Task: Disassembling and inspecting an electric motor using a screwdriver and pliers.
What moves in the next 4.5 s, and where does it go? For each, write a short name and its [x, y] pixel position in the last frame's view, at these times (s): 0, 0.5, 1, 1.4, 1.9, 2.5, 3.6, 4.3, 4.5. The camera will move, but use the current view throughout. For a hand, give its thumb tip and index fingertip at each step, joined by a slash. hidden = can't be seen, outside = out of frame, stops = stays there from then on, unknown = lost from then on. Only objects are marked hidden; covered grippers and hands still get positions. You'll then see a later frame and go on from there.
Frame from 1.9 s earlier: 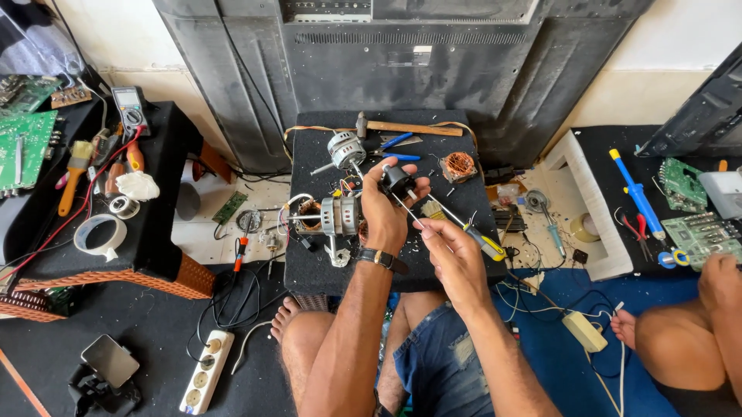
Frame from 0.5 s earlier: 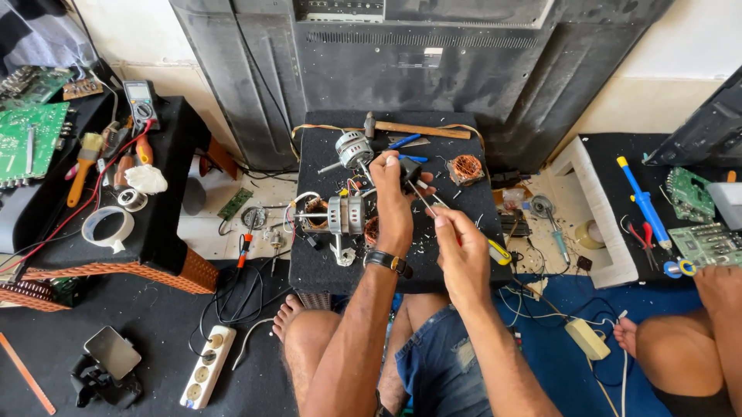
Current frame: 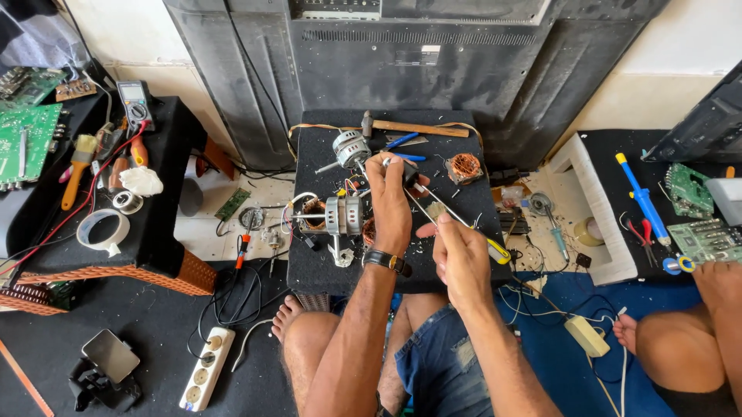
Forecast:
small red-handled screwdriver: [435, 222] [428, 222] [437, 222] [437, 218] [454, 215] [447, 218] [441, 221] [439, 219] [443, 224]
left hand: [395, 160]/[396, 161] [393, 160]/[398, 162] [398, 162]/[403, 164] [399, 167]/[402, 171] [393, 164]/[397, 158] [394, 164]/[400, 157] [388, 158]/[407, 170] [399, 164]/[415, 178] [397, 162]/[415, 177]
right hand: [446, 217]/[423, 230] [431, 222]/[420, 235] [434, 217]/[432, 227] [438, 217]/[442, 230] [448, 222]/[454, 210] [447, 221]/[443, 214] [455, 228]/[439, 208] [446, 229]/[431, 216] [448, 227]/[442, 208]

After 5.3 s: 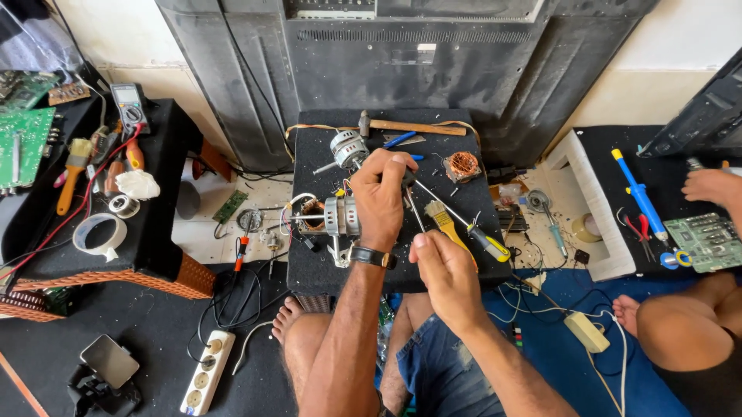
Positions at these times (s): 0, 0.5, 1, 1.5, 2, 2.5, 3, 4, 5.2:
black plastic motor gearbox: [407, 181] [410, 181] [405, 183] [403, 179] [394, 173] [399, 176] [399, 178] [401, 177] [388, 179]
small red-handled screwdriver: [423, 229] [436, 225] [430, 220] [431, 221] [434, 218] [436, 224] [430, 225] [434, 227] [435, 237]
left hand: [400, 154]/[416, 168] [407, 160]/[418, 175] [396, 160]/[413, 175] [392, 155]/[413, 172] [380, 154]/[402, 166] [386, 156]/[408, 167] [382, 154]/[404, 169] [389, 154]/[408, 165] [368, 152]/[394, 147]
right hand: [422, 238]/[411, 262] [433, 230]/[445, 248] [437, 231]/[422, 219] [436, 232]/[430, 210] [451, 223]/[447, 213] [438, 234]/[440, 223] [441, 232]/[431, 215] [434, 231]/[431, 235] [436, 244]/[441, 236]

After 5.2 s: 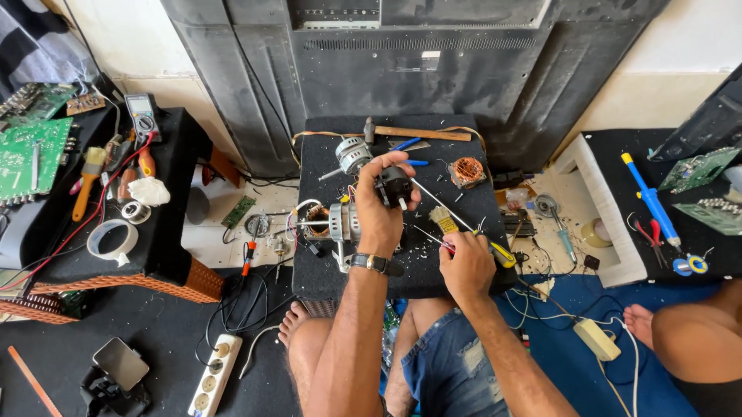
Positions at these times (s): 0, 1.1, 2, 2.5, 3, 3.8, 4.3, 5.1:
black plastic motor gearbox: [394, 185] [382, 184] [378, 184] [380, 182] [379, 187] [376, 188] [380, 188] [370, 188]
long yellow and black screwdriver: [468, 228] [466, 269] [453, 272] [456, 276] [448, 281] [481, 253] [483, 262] [435, 288]
left hand: [375, 159]/[401, 154] [361, 162]/[383, 159] [357, 166]/[375, 160] [363, 168]/[380, 163] [358, 169]/[384, 172] [357, 165]/[382, 172] [364, 167]/[388, 174] [348, 167]/[371, 164]
right hand: [443, 250]/[447, 242] [500, 296]/[477, 295] [487, 299]/[466, 298] [489, 306]/[462, 298] [471, 319]/[462, 295] [511, 282]/[507, 254] [512, 292]/[521, 264] [456, 328]/[444, 307]

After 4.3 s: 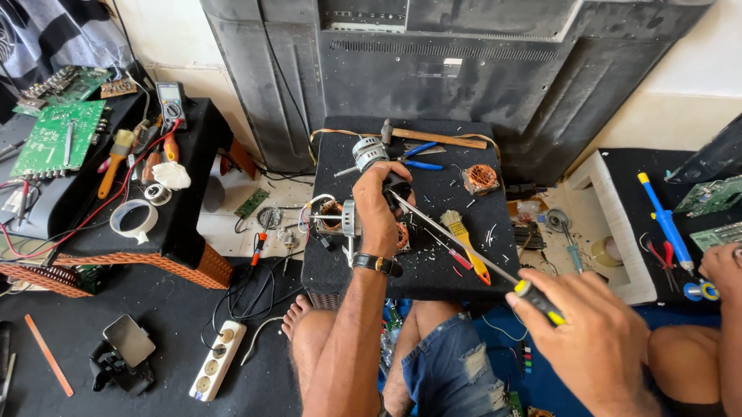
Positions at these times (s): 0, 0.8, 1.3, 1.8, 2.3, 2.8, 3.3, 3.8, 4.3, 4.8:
black plastic motor gearbox: [397, 189] [386, 188] [387, 189] [391, 190] [396, 195] [379, 187] [393, 192] [405, 196] [407, 200] [397, 203]
small red-handled screwdriver: [450, 249] [450, 249] [450, 249] [450, 249] [450, 249] [450, 249] [450, 249] [450, 257] [453, 254] [424, 277]
long yellow and black screwdriver: [493, 266] [441, 288] [438, 288] [444, 291] [487, 266] [497, 235] [477, 236] [470, 237] stops
left hand: [382, 168]/[405, 176] [367, 167]/[389, 166] [369, 168]/[391, 167] [377, 169]/[399, 178] [384, 171]/[406, 182] [358, 165]/[361, 152] [375, 171]/[389, 170] [395, 182]/[402, 176] [390, 166]/[406, 185] [349, 173]/[415, 198]
right hand: [520, 299]/[530, 273] [462, 332]/[450, 311] [458, 331]/[448, 310] [459, 340]/[453, 305] [512, 303]/[501, 271] [504, 279]/[509, 253] [489, 266]/[491, 249] [463, 270]/[467, 263] [478, 270]/[469, 264] [459, 302]/[445, 287]

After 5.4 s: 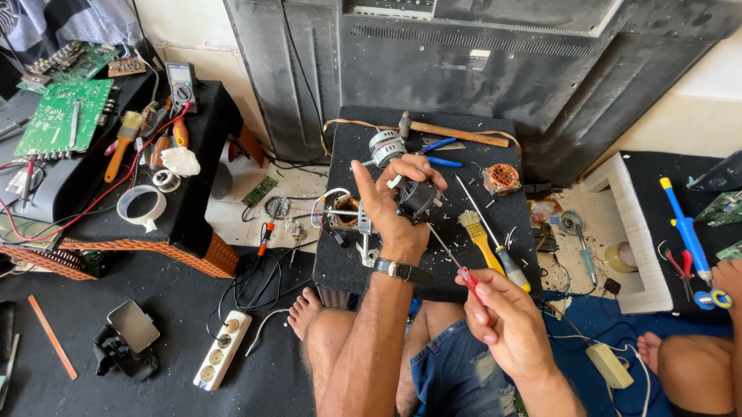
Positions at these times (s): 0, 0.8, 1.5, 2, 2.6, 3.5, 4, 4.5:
small red-handled screwdriver: [463, 271] [458, 271] [450, 270] [452, 271] [450, 260] [455, 252] stops
left hand: [352, 166]/[416, 185] [359, 167]/[420, 186] [373, 160]/[417, 183] [380, 162]/[417, 182] [392, 160]/[415, 172] stops
right hand: [481, 286]/[457, 279] [470, 287]/[453, 271] [468, 278]/[440, 281] [459, 283]/[440, 274] [454, 273]/[441, 257] [481, 250]/[457, 242] [459, 253]/[457, 270] [457, 252]/[458, 253]

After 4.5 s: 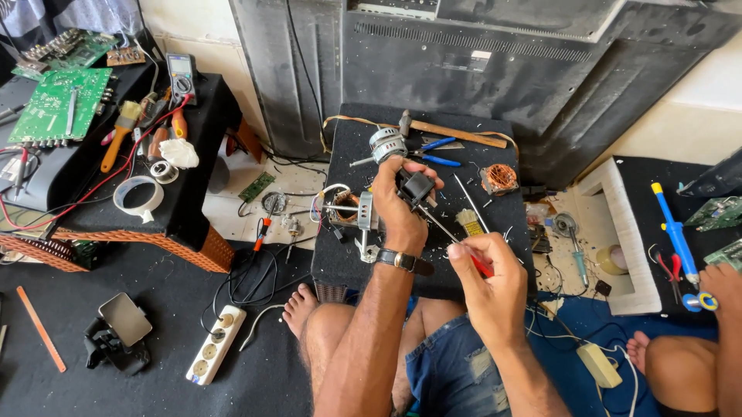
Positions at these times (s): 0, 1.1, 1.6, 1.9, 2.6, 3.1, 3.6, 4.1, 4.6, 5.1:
right hand: [456, 249]/[457, 250] [467, 252]/[469, 221] [466, 247]/[467, 226] [459, 250]/[465, 229] [458, 250]/[473, 225] [469, 248]/[477, 225] [458, 249]/[467, 234] [464, 247]/[473, 234] [468, 246]/[485, 221] [468, 243]/[484, 218]

